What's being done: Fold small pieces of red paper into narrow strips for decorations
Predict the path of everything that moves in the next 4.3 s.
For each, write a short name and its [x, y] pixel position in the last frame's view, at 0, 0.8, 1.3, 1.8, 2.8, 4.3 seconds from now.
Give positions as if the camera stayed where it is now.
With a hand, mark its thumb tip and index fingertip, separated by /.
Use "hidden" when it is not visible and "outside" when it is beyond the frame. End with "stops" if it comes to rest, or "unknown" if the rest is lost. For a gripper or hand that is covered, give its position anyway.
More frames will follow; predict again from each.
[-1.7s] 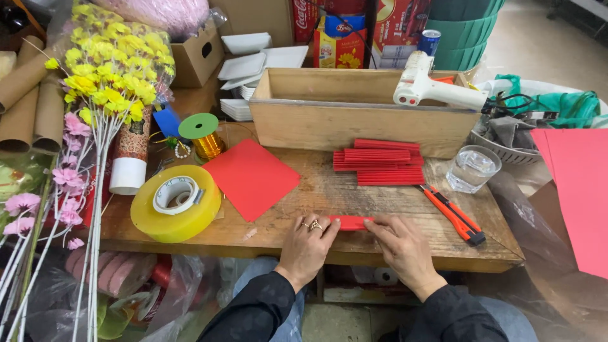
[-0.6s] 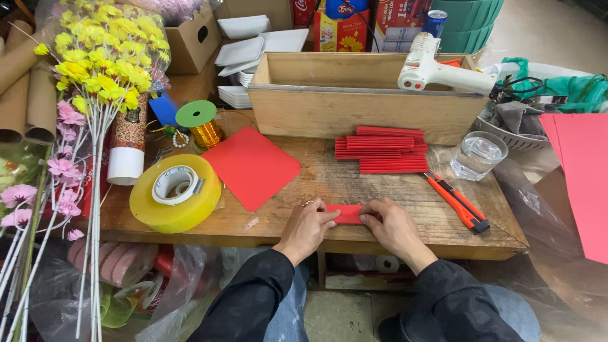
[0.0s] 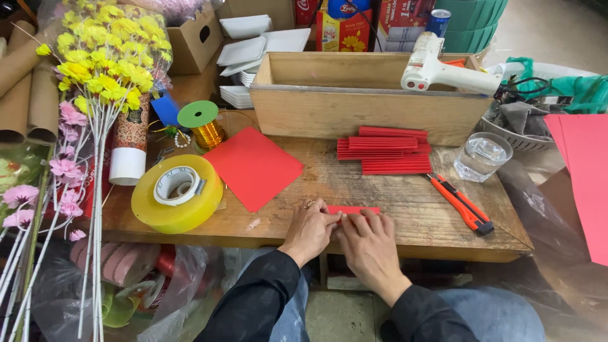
folded red paper strip: [347, 213] [344, 216] [345, 218] [335, 247] [359, 272] [341, 269]
left hand: [336, 219]/[340, 222] [366, 255]/[356, 217] [326, 255]/[303, 217] [331, 246]/[333, 249] [359, 276]/[359, 284] [332, 269]/[329, 268]
right hand: [341, 232]/[344, 218] [377, 237]/[377, 219] [377, 238]/[376, 220] [379, 269]/[382, 251] [372, 293]/[366, 283] [383, 304]/[376, 282]

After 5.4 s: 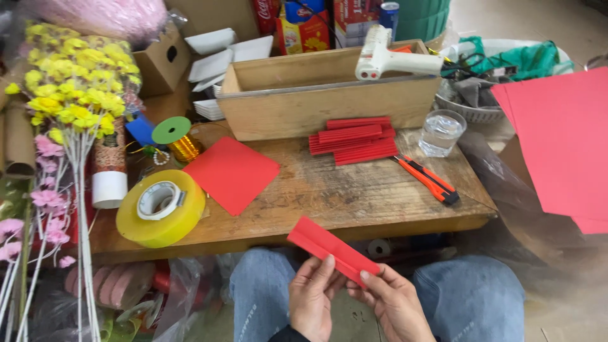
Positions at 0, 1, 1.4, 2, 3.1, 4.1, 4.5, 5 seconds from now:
folded red paper strip: [334, 252] [342, 283] [333, 285] [331, 287] [346, 289] [330, 229] [324, 202] [327, 209]
left hand: [330, 259]/[332, 256] [318, 296]/[323, 270] [330, 287]/[324, 276] [331, 288]/[323, 281] [319, 286]/[323, 279] [312, 227]/[317, 226] [313, 207]/[314, 208] [317, 215]/[324, 210]
right hand: [362, 274]/[359, 270] [382, 286]/[379, 274] [362, 300]/[354, 289] [355, 305]/[349, 291] [355, 295]/[365, 292] [356, 233]/[350, 223] [340, 211]/[330, 203] [338, 212]/[337, 210]

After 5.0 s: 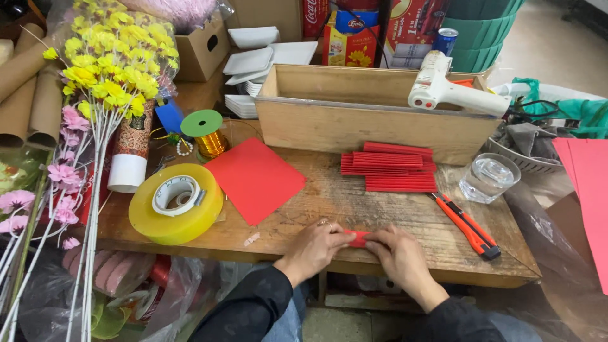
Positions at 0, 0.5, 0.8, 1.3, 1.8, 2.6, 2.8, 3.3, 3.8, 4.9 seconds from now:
folded red paper strip: [356, 238] [357, 237] [357, 238] [357, 238] [359, 237] [357, 239] [358, 240] [359, 250] [353, 324] outside
left hand: [346, 244]/[354, 239] [345, 246]/[346, 246] [347, 244]/[347, 244] [346, 243]/[349, 244] [341, 240]/[352, 238] [390, 277]/[375, 234] [383, 282]/[368, 236] [338, 269]/[314, 227] [350, 328]/[355, 317] outside
right hand: [368, 244]/[366, 241] [368, 241]/[367, 235] [369, 241]/[367, 237] [370, 242]/[368, 236] [356, 254]/[356, 240] [393, 261]/[390, 240] [393, 260]/[389, 240] [391, 268]/[392, 256] outside outside

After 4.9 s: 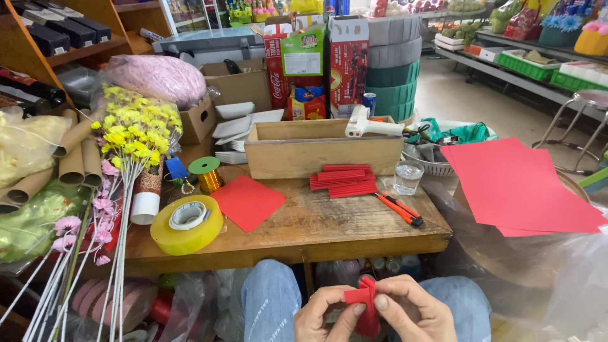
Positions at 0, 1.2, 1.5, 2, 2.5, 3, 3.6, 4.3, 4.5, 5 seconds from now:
folded red paper strip: [366, 304] [366, 305] [370, 312] [372, 319] [379, 310] [375, 301] [362, 293] [348, 288] [347, 287] [364, 320]
left hand: [361, 303]/[357, 294] [378, 313]/[367, 299] [367, 316]/[368, 303] [371, 312]/[370, 308] [375, 319]/[367, 301] [366, 317]/[362, 308] [349, 307]/[342, 292] [333, 292]/[323, 291] [332, 292]/[323, 290] [364, 316]/[358, 314]
right hand: [379, 302]/[374, 290] [380, 318]/[375, 288] [381, 327]/[373, 298] [384, 329]/[374, 304] [399, 313]/[388, 291] [401, 296]/[390, 264] [403, 286]/[402, 270] [404, 280]/[388, 277] [405, 279]/[387, 272] [372, 298]/[364, 276]

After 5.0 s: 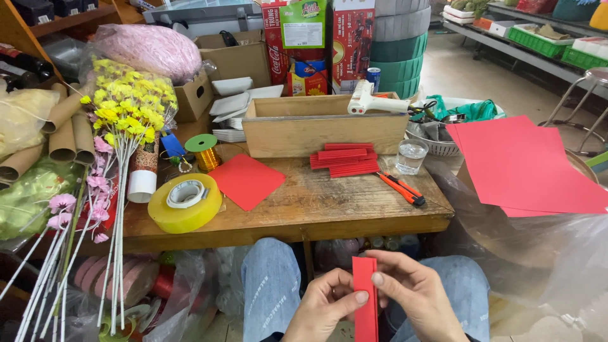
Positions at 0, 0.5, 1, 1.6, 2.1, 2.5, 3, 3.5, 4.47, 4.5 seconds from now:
folded red paper strip: [365, 299] [366, 290] [380, 289] [377, 290] [378, 291] [374, 293] [375, 291] [377, 291] [384, 293] [385, 293]
left hand: [365, 295]/[358, 293] [372, 292]/[363, 256] [377, 301]/[375, 278] [376, 299]/[372, 280] [376, 301]/[376, 281] [370, 299]/[372, 288] [367, 296]/[378, 286] [365, 297]/[372, 292] [377, 303]/[371, 295] [378, 303]/[370, 294]
right hand: [373, 278]/[365, 256] [370, 287]/[371, 267] [373, 305]/[381, 288] [378, 307]/[377, 290] [383, 300]/[378, 294] [377, 301]/[376, 289] [376, 300]/[380, 287] [372, 299]/[372, 280] [401, 291]/[399, 287] [403, 290]/[401, 286]

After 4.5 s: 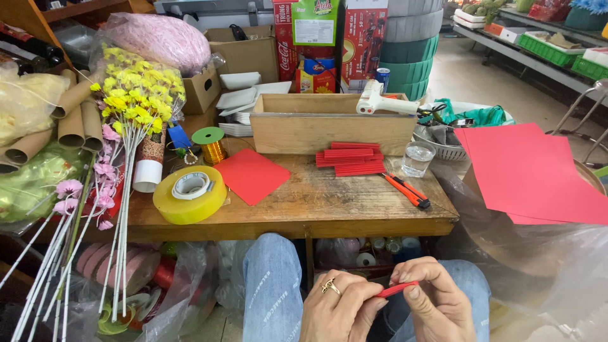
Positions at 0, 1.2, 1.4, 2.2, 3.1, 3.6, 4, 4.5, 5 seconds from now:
folded red paper strip: [392, 290] [429, 264] [402, 290] [343, 259] [340, 201] [338, 202] stops
left hand: [386, 299]/[378, 291] [331, 286]/[330, 289] [355, 296]/[343, 259] [339, 262]/[332, 269] [320, 204]/[325, 199] [324, 204]/[331, 201] [327, 202]/[327, 203] stops
right hand: [410, 288]/[408, 284] [490, 268]/[490, 259] [453, 274]/[450, 266] [393, 244]/[393, 229] [361, 203]/[356, 197] [350, 208]/[345, 203] [347, 204]/[348, 203] [348, 202]/[349, 201] [346, 208]/[347, 203]

